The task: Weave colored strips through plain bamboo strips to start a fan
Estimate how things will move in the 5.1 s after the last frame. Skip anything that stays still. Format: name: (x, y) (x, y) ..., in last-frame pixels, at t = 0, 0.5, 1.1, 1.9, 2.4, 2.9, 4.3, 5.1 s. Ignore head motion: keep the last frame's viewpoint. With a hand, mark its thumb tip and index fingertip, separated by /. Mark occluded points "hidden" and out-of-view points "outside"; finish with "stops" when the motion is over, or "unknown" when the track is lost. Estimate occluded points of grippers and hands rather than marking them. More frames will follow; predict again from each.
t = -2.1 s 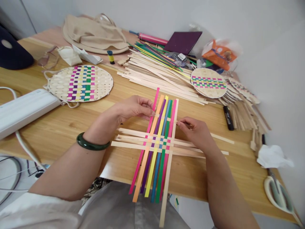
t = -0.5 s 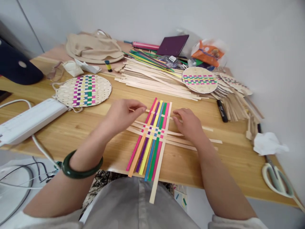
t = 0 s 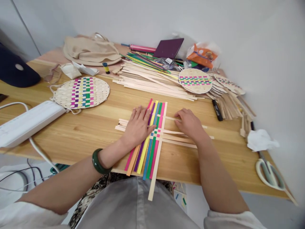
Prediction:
woven lattice of colored and plain strips: (151, 132) (151, 134) (151, 134) (151, 132) (151, 130) (151, 130) (155, 125) (155, 127)
plain bamboo strip: (170, 118) (170, 120) (171, 121) (168, 122) (162, 120) (163, 126) (167, 121) (165, 122)
left hand: (155, 125)/(150, 110) (157, 128)/(152, 113) (158, 127)/(152, 111) (142, 112)/(146, 106) (153, 124)/(149, 115) (152, 121)/(147, 120) (161, 126)/(155, 118) (160, 125)/(155, 119)
right hand: (178, 120)/(175, 120) (176, 120)/(174, 120) (176, 120)/(173, 121) (165, 123)/(166, 117) (162, 136)/(162, 120) (162, 136)/(161, 125) (164, 124)/(163, 121) (166, 124)/(163, 120)

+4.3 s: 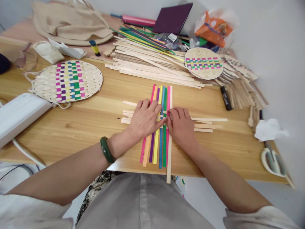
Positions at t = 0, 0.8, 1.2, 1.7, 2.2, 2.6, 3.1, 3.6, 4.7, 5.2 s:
left hand: (165, 119)/(158, 111) (164, 118)/(159, 111) (164, 118)/(159, 112) (163, 115)/(160, 113) (141, 96)/(147, 94) (119, 85)/(139, 91) (113, 86)/(134, 91) (113, 86)/(134, 93) (144, 109)/(152, 108) (159, 117)/(155, 111)
right hand: (168, 117)/(167, 113) (170, 117)/(167, 112) (169, 117)/(165, 109) (170, 118)/(165, 108) (172, 117)/(168, 107) (187, 108)/(183, 101) (208, 104)/(192, 100) (211, 104)/(191, 101) (174, 117)/(168, 113) (171, 117)/(170, 114)

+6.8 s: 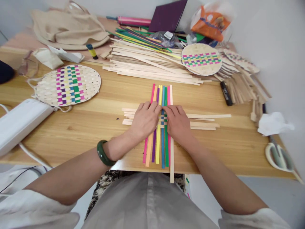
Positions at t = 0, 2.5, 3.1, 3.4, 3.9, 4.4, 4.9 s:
left hand: (155, 114)/(158, 111) (145, 106)/(152, 102) (164, 127)/(165, 111) (166, 127)/(166, 111) unknown

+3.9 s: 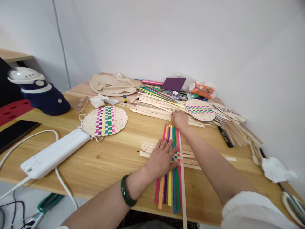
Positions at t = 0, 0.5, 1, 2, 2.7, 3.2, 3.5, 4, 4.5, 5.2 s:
plain bamboo strip: hidden hidden hidden (173, 120) (176, 112) (178, 137) (180, 138) (181, 141) (202, 138) (194, 144)
right hand: (172, 115)/(172, 116) (166, 119)/(165, 118) (168, 117)/(166, 117) (170, 116)/(169, 116) (173, 110)/(171, 112) (181, 137)/(178, 129) (197, 132)/(191, 126) (180, 139)/(177, 139) (191, 133)/(188, 133) (184, 138)/(182, 137)

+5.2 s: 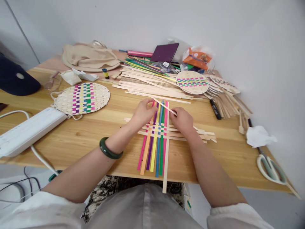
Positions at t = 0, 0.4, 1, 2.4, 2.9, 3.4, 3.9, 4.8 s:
woven lattice of colored and plain strips: (157, 130) (158, 133) (155, 133) (153, 133) (154, 137) stops
plain bamboo strip: (181, 118) (177, 117) (180, 118) (195, 119) (195, 124) (196, 121) (195, 120) (202, 123)
left hand: (157, 108)/(156, 101) (157, 109)/(157, 101) (159, 104)/(158, 104) (159, 111)/(157, 107) (162, 113)/(160, 110) stops
right hand: (171, 113)/(170, 113) (170, 113)/(168, 112) (167, 110)/(169, 112) (183, 116)/(183, 120) (171, 116)/(170, 120) (172, 113)/(175, 119) (176, 114)/(178, 120) (173, 116)/(175, 122)

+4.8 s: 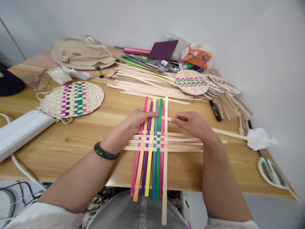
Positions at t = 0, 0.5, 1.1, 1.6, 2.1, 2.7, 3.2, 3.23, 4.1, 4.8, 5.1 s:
plain bamboo strip: (203, 127) (192, 126) (198, 127) (195, 128) (198, 128) (198, 128) (199, 128) (199, 128) (199, 128) (194, 128) (188, 127)
left hand: (161, 116)/(159, 115) (160, 114)/(160, 113) (162, 116)/(158, 115) (155, 114)/(155, 116) (153, 117)/(155, 116) (153, 117)/(155, 116) (153, 116)/(154, 115) (153, 116)/(154, 115) (155, 114)/(156, 116) (158, 118)/(157, 115) (158, 123)/(158, 116)

